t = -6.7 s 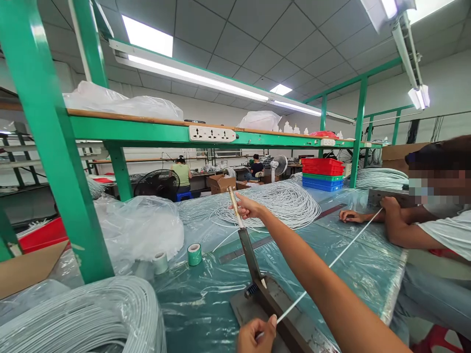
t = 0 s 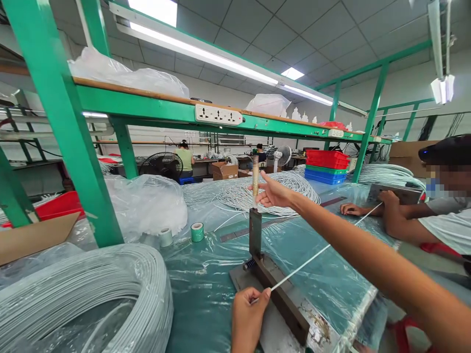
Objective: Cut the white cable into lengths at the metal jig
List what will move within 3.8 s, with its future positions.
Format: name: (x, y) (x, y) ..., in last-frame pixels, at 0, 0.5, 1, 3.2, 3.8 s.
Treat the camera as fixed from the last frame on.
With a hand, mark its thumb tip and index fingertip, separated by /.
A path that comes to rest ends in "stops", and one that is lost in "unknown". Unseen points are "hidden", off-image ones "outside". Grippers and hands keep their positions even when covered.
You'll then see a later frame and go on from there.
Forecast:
white cable: (283, 280) (277, 289) (277, 288) (210, 261) (278, 261)
cutter lever with wooden handle: (255, 204) (307, 272) (309, 273) (244, 207) (244, 207)
left hand: (268, 286)/(261, 307) (270, 288)/(260, 308) (272, 289)/(263, 308) (223, 263)/(229, 259) (262, 284)/(264, 263)
right hand: (262, 172)/(249, 192) (346, 294)/(318, 267) (350, 305)/(326, 274) (248, 227)/(243, 234) (322, 219)/(322, 231)

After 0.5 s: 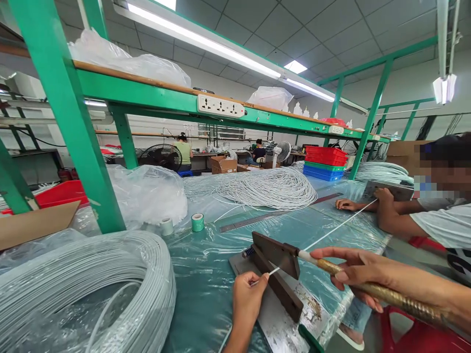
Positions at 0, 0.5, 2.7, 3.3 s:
white cable: (274, 272) (274, 271) (213, 244) (276, 246)
cutter lever with wooden handle: (303, 255) (305, 257) (245, 197) (245, 197)
left hand: (268, 271)/(258, 289) (269, 271)/(261, 289) (226, 245)/(231, 243) (261, 265)/(263, 248)
right hand: (338, 272)/(314, 252) (341, 281)/(320, 258) (249, 214)/(244, 221) (319, 209)/(318, 221)

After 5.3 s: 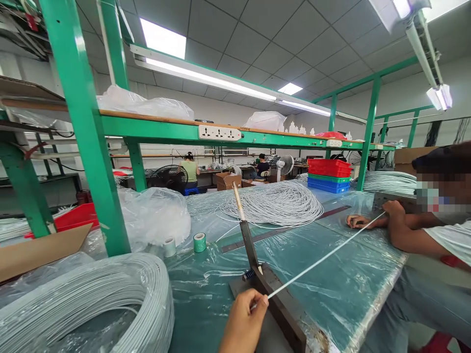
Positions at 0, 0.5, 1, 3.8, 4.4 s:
white cable: (281, 288) (279, 291) (276, 295) (234, 279) (241, 238)
left hand: (268, 296)/(267, 310) (268, 296)/(257, 317) (266, 298)/(255, 317) (236, 289)/(246, 293) (248, 248)/(252, 241)
right hand: (259, 303)/(273, 311) (249, 193)/(247, 200) (243, 187)/(236, 201) (237, 195)/(241, 192) (240, 333)/(238, 343)

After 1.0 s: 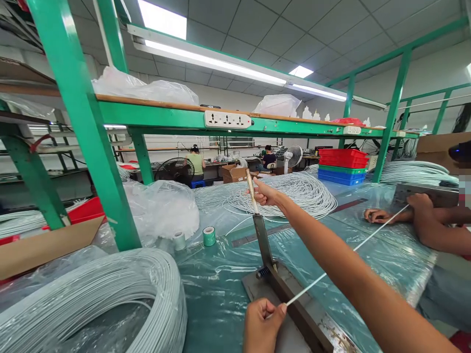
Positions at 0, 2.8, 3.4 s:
white cable: (297, 296) (249, 279) (259, 237)
left hand: (286, 300)/(273, 319) (253, 291)/(262, 293) (270, 250)/(271, 240)
right hand: (254, 178)/(247, 193) (248, 187)/(252, 183) (264, 349)/outside

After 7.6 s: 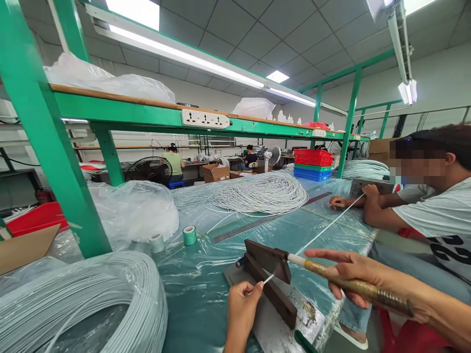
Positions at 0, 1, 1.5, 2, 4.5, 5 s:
white cable: (268, 279) (247, 270) (231, 264) (215, 257) (279, 282) (276, 277)
cutter lever with wooden handle: (293, 258) (283, 240) (234, 204) stops
left hand: (263, 279)/(257, 299) (249, 276)/(252, 286) unknown
right hand: (326, 266)/(307, 255) (330, 215)/(309, 237) (233, 168)/(226, 181) (233, 206)/(232, 214) unknown

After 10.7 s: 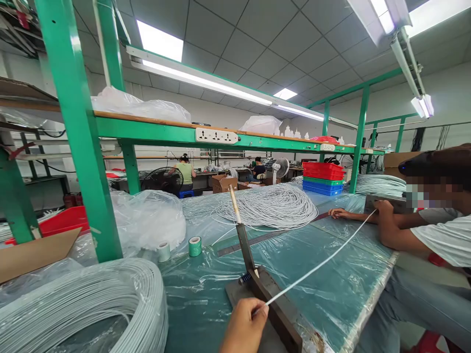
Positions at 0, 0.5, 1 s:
left hand: (267, 308)/(267, 310) (264, 303)/(259, 327) unknown

